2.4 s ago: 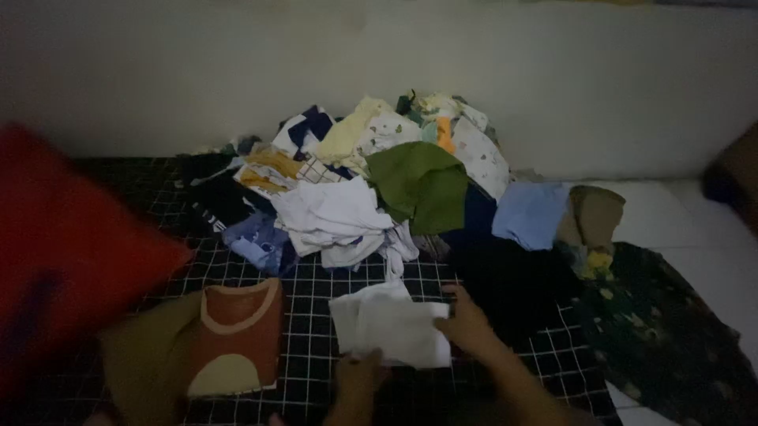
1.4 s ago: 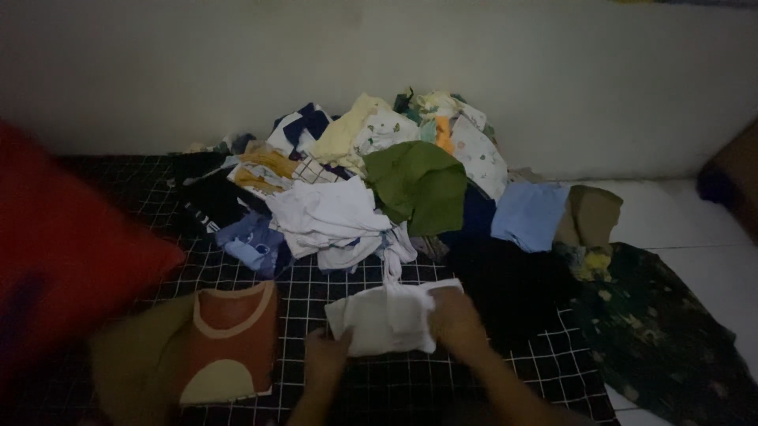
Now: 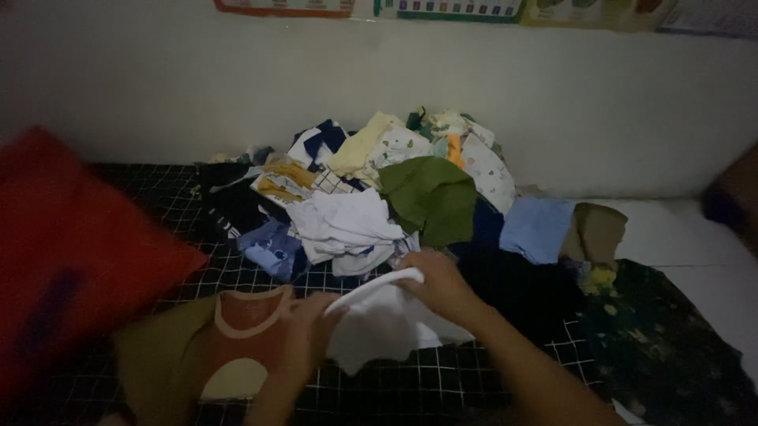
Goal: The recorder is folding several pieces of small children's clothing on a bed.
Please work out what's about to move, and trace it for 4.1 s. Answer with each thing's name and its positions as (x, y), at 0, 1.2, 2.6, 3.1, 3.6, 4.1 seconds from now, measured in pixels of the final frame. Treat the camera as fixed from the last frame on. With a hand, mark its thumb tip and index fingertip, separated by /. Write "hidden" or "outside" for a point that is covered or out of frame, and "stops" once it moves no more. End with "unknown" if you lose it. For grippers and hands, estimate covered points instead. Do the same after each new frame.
small white undershirt: (377, 315) (394, 283) (431, 323) (433, 322) (434, 311) (430, 321)
left hand: (344, 310)/(339, 305) (400, 270)/(386, 251) (406, 318)/(388, 312) (405, 314)/(392, 322) (413, 298)/(407, 290) (400, 321)/(387, 309)
right hand: (398, 286)/(399, 280) (417, 252)/(408, 237) (459, 340)/(477, 316) (471, 301)/(474, 290) (450, 324)/(447, 307) (458, 315)/(458, 288)

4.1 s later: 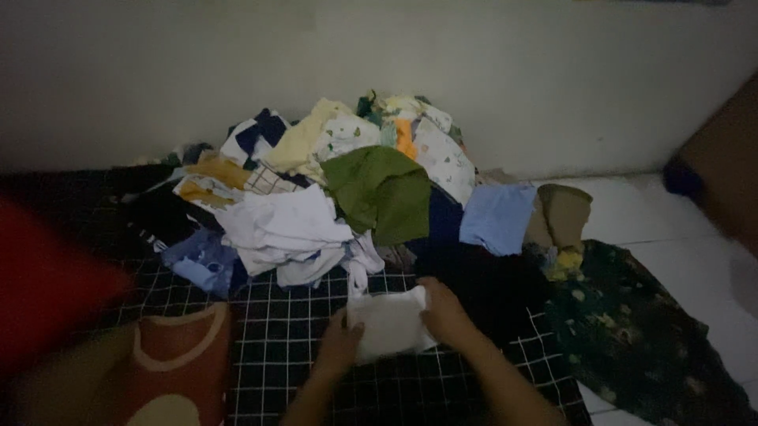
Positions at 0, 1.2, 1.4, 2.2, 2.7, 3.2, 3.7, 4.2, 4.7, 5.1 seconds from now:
small white undershirt: (390, 323) (385, 328) (382, 336) stops
small white undershirt: (282, 220) (282, 220) (282, 220) (278, 229) (379, 268) (376, 291) (374, 348) (344, 300) (350, 292) (349, 291)
left hand: (362, 323)/(349, 309) (361, 328)/(348, 316) (352, 325)/(330, 320) (299, 241)/(300, 235) (367, 249)/(366, 246) (365, 300)/(356, 293) (369, 342)/(363, 347) (303, 264)/(305, 242) (286, 282)/(255, 259) (292, 295)/(278, 261)
right hand: (422, 311)/(421, 282) (422, 323)/(417, 281) (417, 321)/(421, 284) (384, 314)/(391, 297) (384, 281)/(390, 251) (396, 270)/(392, 277) (424, 253)/(394, 255) (407, 270)/(368, 286) (414, 255)/(408, 249) (413, 262)/(416, 252)

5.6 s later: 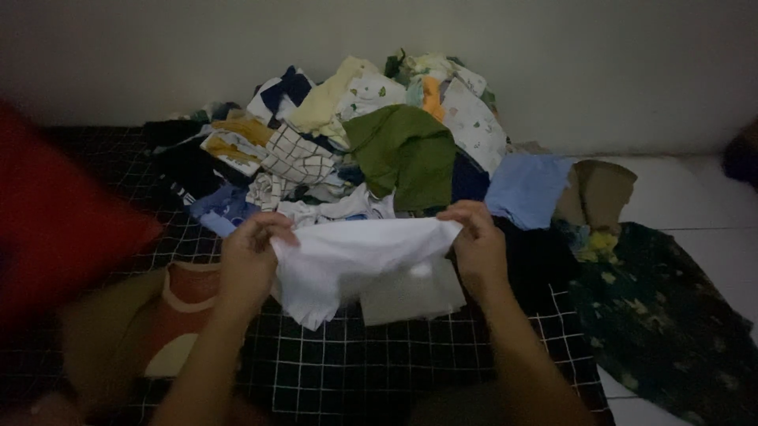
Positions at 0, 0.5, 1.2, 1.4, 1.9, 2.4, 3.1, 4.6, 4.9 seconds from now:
small white undershirt: (365, 252) (361, 252) (332, 224) (310, 215) (337, 284) (321, 258) (366, 236) (359, 263) (359, 263)
small white tank top: hidden hidden hidden hidden hidden hidden (309, 231) (308, 251) (314, 235)
left hand: (284, 245)/(290, 226) (277, 239)/(285, 220) (291, 239)/(290, 223) (284, 236)/(284, 229) (376, 287)/(380, 281) (378, 279)/(384, 273) (369, 274)/(367, 281) (329, 293)/(313, 258) (304, 263)/(305, 247)
right hand: (447, 225)/(442, 216) (445, 222)/(433, 209) (442, 223)/(444, 206) (448, 228)/(444, 224) (390, 276)/(389, 273) (389, 259)/(398, 255) (444, 219)/(446, 221) (436, 269)/(443, 252) (416, 260)/(419, 242)

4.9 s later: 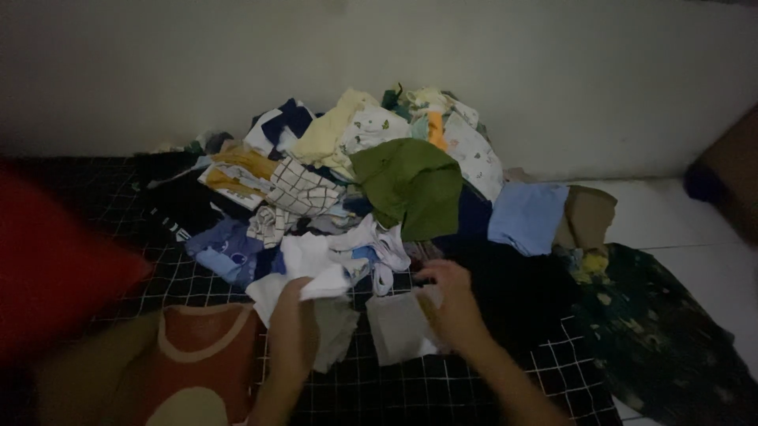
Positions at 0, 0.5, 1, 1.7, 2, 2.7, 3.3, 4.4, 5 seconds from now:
small white tank top: (317, 272) (386, 326) (375, 292) (405, 314) (403, 323) (392, 308) (375, 285) (369, 288) (401, 345)
left hand: (306, 302)/(306, 285) (372, 320)/(370, 301) (303, 293)/(303, 280) (346, 306)/(345, 309) (355, 314)/(357, 304) (346, 314)/(336, 278) (289, 290)/(294, 278) (297, 280)/(296, 264) (369, 328)/(372, 324)
right hand: (423, 294)/(426, 275) (400, 312)/(389, 296) (443, 265)/(442, 251) (447, 257)/(455, 248) (441, 278)/(460, 254) (438, 279)/(440, 250) (456, 264)/(450, 255) (442, 265)/(442, 250) (440, 288)/(412, 297)

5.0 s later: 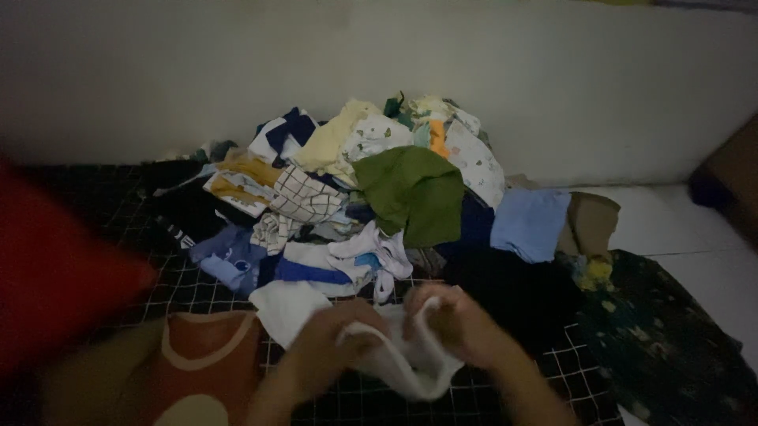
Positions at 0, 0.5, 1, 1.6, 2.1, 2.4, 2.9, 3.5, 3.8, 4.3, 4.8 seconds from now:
small white tank top: (405, 355) (405, 352) (408, 359) (417, 317) (421, 332) (425, 331) (457, 318) stops
small off-white garment: (290, 309) (290, 309) (290, 309) (290, 309) (290, 309) (290, 309) (311, 320) (417, 278) (406, 272) (440, 284) (410, 306)
small white garment: hidden hidden hidden hidden hidden hidden hidden (386, 302) (382, 305) (333, 311) (314, 309)
left hand: (374, 338)/(377, 334) (397, 335)/(384, 310) (409, 363)/(402, 314) (398, 339)/(391, 328) (399, 340)/(373, 312) (371, 320)/(350, 301) (305, 326)/(264, 315) (397, 335)/(375, 284) (405, 325)/(375, 298) (292, 303)/(287, 302) (371, 309)/(355, 292)
right hand: (444, 299)/(417, 307) (421, 298)/(420, 296) (410, 329)/(403, 321) (456, 283)/(464, 278) (470, 335)/(454, 297) (466, 322)/(462, 294) (449, 305)/(453, 291) (403, 314)/(397, 304) (410, 310)/(396, 311) (489, 267)/(459, 253) (477, 269)/(468, 264)

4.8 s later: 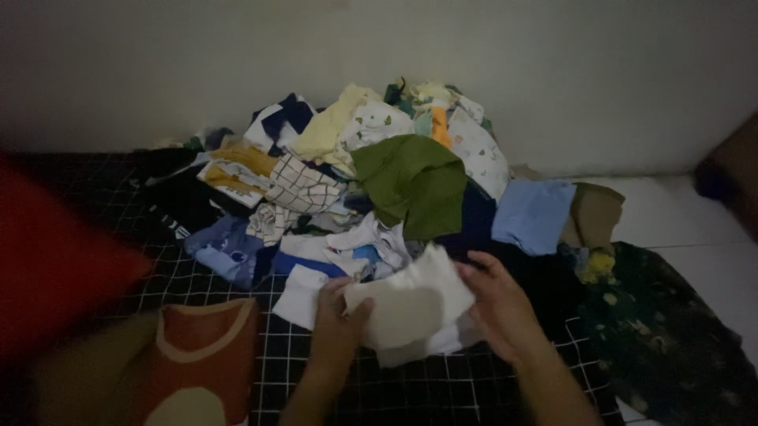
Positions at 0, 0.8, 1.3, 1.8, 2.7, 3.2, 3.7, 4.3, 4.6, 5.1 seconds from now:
small off-white garment: (409, 302) (416, 306) (421, 322) (419, 336) (419, 336) (419, 336) hidden hidden hidden hidden
small white garment: (303, 297) (303, 297) (303, 297) (323, 304) (389, 278) (416, 290) (423, 319) (453, 293) stops
crumpled white singlet: (374, 238) (374, 238) (374, 238) (374, 238) (374, 238) (374, 238) (374, 238) (385, 226) (379, 221) (383, 303)
left hand: (367, 299)/(350, 281) (380, 289)/(369, 273) (379, 329)/(383, 313) (340, 339)/(330, 315) (359, 304)/(369, 291) (385, 301)/(356, 274) (392, 329)/(363, 297) (361, 240)/(340, 211) (340, 208)/(333, 207) (359, 277)/(341, 260)
right hand: (476, 259)/(466, 253) (457, 274)/(410, 291) (458, 310)/(455, 272) (459, 286)/(465, 263) (424, 282)/(420, 267) (452, 286)/(446, 263) (472, 306)/(451, 284) (456, 283)/(454, 273) (455, 271)/(451, 269) (408, 278)/(381, 278)

